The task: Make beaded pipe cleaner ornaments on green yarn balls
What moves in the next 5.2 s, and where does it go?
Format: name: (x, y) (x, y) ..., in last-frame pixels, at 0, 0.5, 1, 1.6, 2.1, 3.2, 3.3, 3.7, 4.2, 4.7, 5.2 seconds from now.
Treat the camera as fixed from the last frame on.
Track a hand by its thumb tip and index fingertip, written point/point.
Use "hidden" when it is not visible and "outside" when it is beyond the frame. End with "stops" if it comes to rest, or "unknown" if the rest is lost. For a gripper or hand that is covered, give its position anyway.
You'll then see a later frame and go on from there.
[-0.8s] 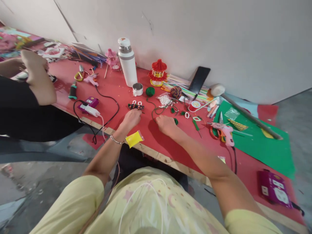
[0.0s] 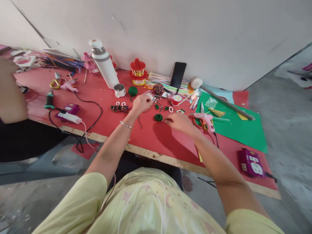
green yarn ball: (158, 118) (158, 118) (158, 118) (157, 117) (157, 117) (159, 110) (159, 111) (160, 109) (160, 108) (160, 107) (158, 106)
small green pipe cleaner piece: (157, 107) (157, 107) (158, 108) (155, 108) (150, 105) hidden hidden hidden (157, 105) (158, 105) (155, 103)
right hand: (166, 121)/(164, 121) (170, 106)/(167, 105) (167, 108)/(164, 107) (159, 117)/(158, 113) (156, 124)/(155, 114) (159, 115)/(158, 108) (158, 115)/(158, 108) (158, 113)/(159, 106) (158, 112)/(159, 105) (158, 112)/(159, 105) (169, 108)/(166, 103)

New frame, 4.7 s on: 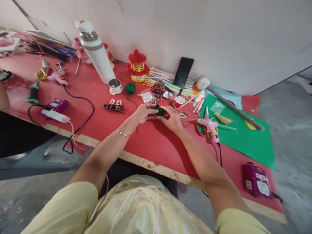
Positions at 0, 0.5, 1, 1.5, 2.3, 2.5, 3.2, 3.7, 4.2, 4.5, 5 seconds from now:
pink hot glue gun: (212, 127) (212, 127) (212, 127) (212, 127) (212, 127) (212, 127) (212, 127) (210, 126) (214, 125) (217, 124) (193, 106)
right hand: (157, 116)/(159, 107) (170, 111)/(167, 105) (167, 113)/(167, 110) (167, 111)/(166, 108) (167, 109)/(166, 106) (169, 106)/(167, 105) (184, 95)/(181, 95) (213, 135)/(217, 130) unknown

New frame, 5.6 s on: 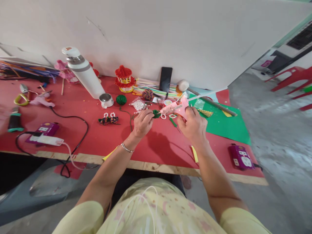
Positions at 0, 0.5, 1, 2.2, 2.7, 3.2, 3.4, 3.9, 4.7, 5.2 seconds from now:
right hand: (180, 116)/(182, 110) (181, 115)/(183, 109) (180, 115)/(183, 110) (181, 115)/(182, 111) (181, 115)/(182, 111) (181, 116)/(183, 111) (174, 116)/(184, 110) (173, 116)/(184, 110) (180, 116)/(182, 112) (182, 116)/(183, 112)

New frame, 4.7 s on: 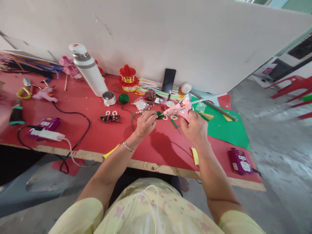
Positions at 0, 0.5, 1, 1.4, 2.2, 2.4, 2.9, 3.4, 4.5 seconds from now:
right hand: (182, 118)/(185, 114) (184, 117)/(185, 114) (185, 117)/(186, 114) (185, 117)/(187, 115) (181, 116)/(188, 114) (178, 116)/(186, 114) (178, 117)/(186, 115) (180, 117)/(186, 115) (181, 120)/(188, 119)

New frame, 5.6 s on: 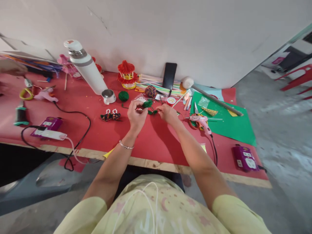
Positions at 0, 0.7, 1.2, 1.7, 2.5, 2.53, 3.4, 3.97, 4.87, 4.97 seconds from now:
green yarn ball: (147, 104) (151, 108) (161, 121) (160, 115) (159, 112) (159, 112) (155, 109) (155, 112) (155, 109) (156, 109)
small green pipe cleaner piece: (156, 112) (161, 105) (165, 109) (166, 107) (163, 110) (163, 110) hidden hidden hidden hidden
left hand: (146, 108)/(143, 105) (149, 111)/(147, 107) (159, 123)/(157, 118) (156, 118)/(157, 114) (156, 117)/(156, 112) (156, 117)/(156, 112) (156, 114)/(153, 107) (153, 108)/(153, 109) (157, 113)/(153, 104) (158, 114)/(152, 104)
right hand: (160, 112)/(156, 110) (164, 107)/(160, 105) (169, 108)/(165, 106) (169, 108)/(166, 106) (167, 111)/(165, 113) (167, 111)/(165, 113) (160, 114)/(160, 104) (157, 116)/(156, 109) (159, 113)/(156, 106) (158, 113)/(156, 106)

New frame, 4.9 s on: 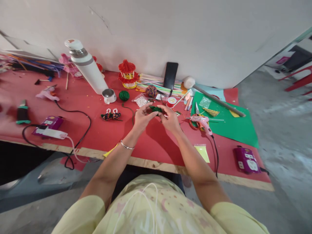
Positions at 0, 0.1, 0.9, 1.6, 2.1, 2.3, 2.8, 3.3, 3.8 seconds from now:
green yarn ball: (156, 109) (156, 109) (156, 110) (155, 113) (155, 114) (155, 114) (156, 119) (159, 123) (159, 123)
small green pipe cleaner piece: hidden hidden (152, 108) (150, 108) (146, 103) (147, 103) (146, 103) (148, 104) (150, 105)
left hand: (157, 113)/(153, 104) (158, 114)/(152, 104) (156, 113)/(152, 106) (149, 105)/(149, 108) (144, 102)/(143, 103) (146, 104)/(144, 104) (145, 105)/(142, 105) (147, 106)/(145, 106) (146, 107)/(145, 106)
right hand: (159, 113)/(157, 106) (158, 113)/(156, 106) (157, 114)/(157, 107) (159, 115)/(156, 110) (160, 116)/(157, 111) (160, 115)/(158, 110) (159, 119)/(155, 116) (152, 107)/(156, 98) (154, 104)/(153, 104)

